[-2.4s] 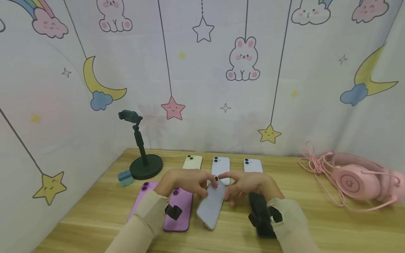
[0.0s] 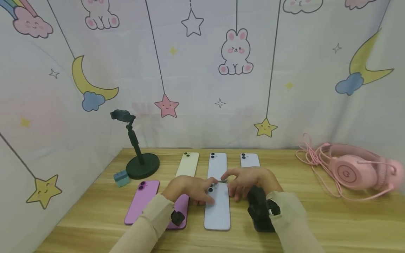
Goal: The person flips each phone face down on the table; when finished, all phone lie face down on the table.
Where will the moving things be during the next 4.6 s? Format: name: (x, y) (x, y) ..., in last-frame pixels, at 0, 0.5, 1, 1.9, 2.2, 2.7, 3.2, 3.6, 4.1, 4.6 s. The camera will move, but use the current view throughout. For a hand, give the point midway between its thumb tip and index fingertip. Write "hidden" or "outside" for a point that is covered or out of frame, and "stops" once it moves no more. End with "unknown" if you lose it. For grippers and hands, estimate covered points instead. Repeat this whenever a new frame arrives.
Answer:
left hand: (213, 191) (213, 191) (217, 186) (235, 188) (241, 189) (246, 192) (250, 196) (254, 198) stops
right hand: (221, 183) (220, 184) (222, 183) (238, 179) (244, 179) (250, 177) (258, 176) (261, 179) stops

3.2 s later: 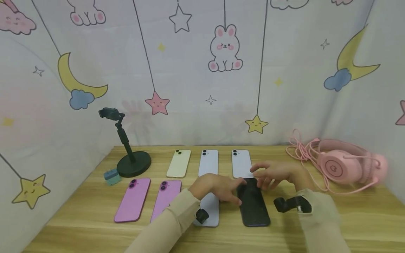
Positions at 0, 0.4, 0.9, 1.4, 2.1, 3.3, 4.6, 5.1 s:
deep blue phone: (253, 202) (253, 202) (253, 202) (253, 202) (252, 201) (248, 199) (243, 199) (240, 199)
left hand: (240, 192) (244, 194) (244, 193) (244, 193) (246, 191) (249, 179) (244, 178) (240, 183)
right hand: (248, 173) (251, 175) (250, 176) (249, 177) (249, 178) (243, 170) (235, 172) (234, 173)

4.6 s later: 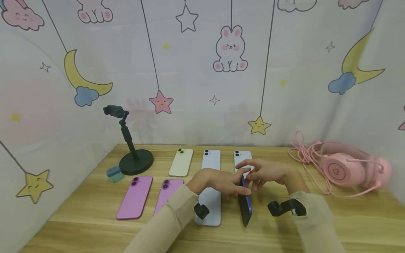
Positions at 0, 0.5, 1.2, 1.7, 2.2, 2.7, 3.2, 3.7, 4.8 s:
deep blue phone: (245, 200) (242, 199) (239, 199) (237, 198) (238, 199) (244, 201) (249, 202) (253, 204) (253, 207)
left hand: (246, 178) (243, 184) (239, 187) (235, 190) (236, 192) (239, 195) (243, 196) stops
right hand: (238, 172) (237, 174) (237, 178) (238, 178) (240, 179) (243, 179) (248, 179) (250, 181) (252, 183)

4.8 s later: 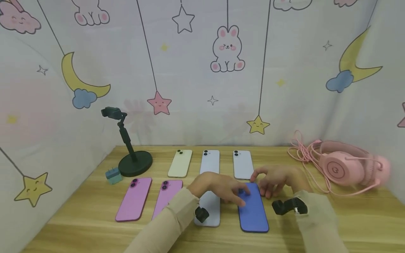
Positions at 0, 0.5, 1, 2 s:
left hand: (243, 198) (242, 197) (238, 190) (220, 160)
right hand: (251, 183) (248, 180) (244, 177) (240, 159)

